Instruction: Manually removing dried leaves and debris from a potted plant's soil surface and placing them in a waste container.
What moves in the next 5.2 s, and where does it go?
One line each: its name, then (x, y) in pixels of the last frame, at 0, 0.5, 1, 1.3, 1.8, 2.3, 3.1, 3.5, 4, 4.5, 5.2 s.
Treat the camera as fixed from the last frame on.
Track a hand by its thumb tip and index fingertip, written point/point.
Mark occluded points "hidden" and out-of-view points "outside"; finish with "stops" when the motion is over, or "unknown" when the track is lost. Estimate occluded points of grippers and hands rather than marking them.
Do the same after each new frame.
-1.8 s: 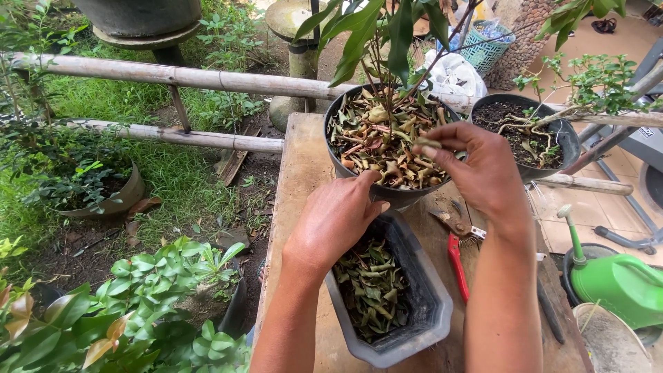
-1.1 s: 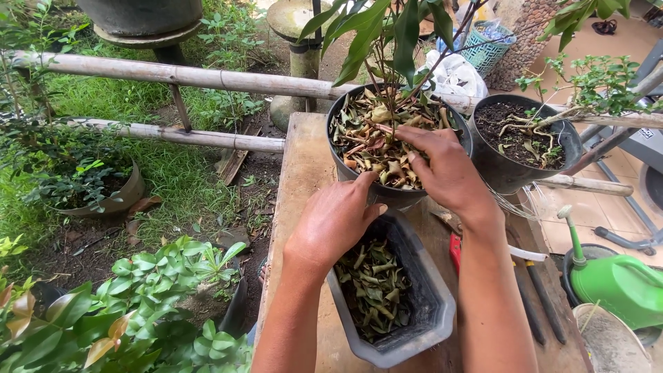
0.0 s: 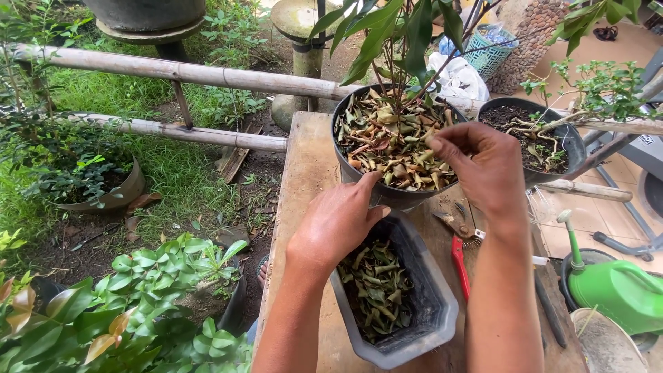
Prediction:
broad pale dried leaf: (387, 116) (387, 116) (416, 109) (433, 105) (396, 174) (413, 228) hidden hidden hidden hidden hidden
left hand: (381, 211)/(375, 176) (381, 211)/(377, 176) (383, 210)/(377, 174) (389, 208)/(382, 178) (393, 177)/(389, 161) (383, 202)/(369, 210) (371, 211)/(366, 187) (370, 212)/(368, 188) (367, 211)/(365, 187) (370, 212)/(368, 188) (368, 213)/(362, 180)
right hand: (426, 142)/(433, 138) (424, 133)/(416, 119) (408, 132)/(411, 121) (437, 128)/(441, 115) (402, 197)/(392, 173) (413, 235)/(406, 226) (405, 127)/(405, 110) (405, 126)/(409, 126) (400, 123)/(406, 119) (413, 163)/(414, 145) (406, 172)/(411, 153)

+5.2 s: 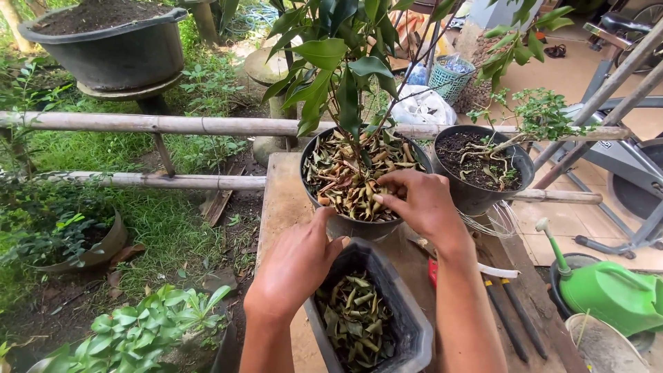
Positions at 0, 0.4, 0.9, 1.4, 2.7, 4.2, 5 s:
rolled tan dried leaf: (374, 193) (391, 176) hidden hidden hidden hidden hidden
right hand: (373, 199)/(376, 182) (396, 173)/(399, 160) (400, 185)/(402, 168) (382, 191)/(380, 181) (387, 177)/(386, 169) (401, 191)/(386, 173) (379, 190)/(370, 184)

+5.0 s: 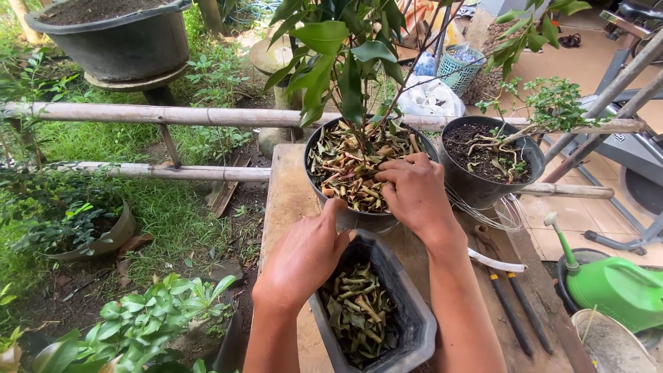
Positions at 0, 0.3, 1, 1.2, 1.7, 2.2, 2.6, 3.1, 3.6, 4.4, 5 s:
orange-brown dried leaf: hidden hidden hidden hidden hidden (381, 187) (380, 241) hidden hidden hidden hidden
small dark green leaf: hidden hidden hidden hidden (378, 165) (378, 165) (378, 165) (378, 165) (379, 158) (386, 178) hidden
right hand: (386, 182)/(377, 177) (395, 173)/(386, 165) (387, 172)/(373, 162) (395, 174)/(376, 159) (387, 168)/(380, 158) (378, 177)/(380, 178) (370, 225)/(364, 221) (400, 164)/(382, 156) (395, 176)/(378, 159) (411, 175)/(394, 165) (406, 192)/(391, 181)

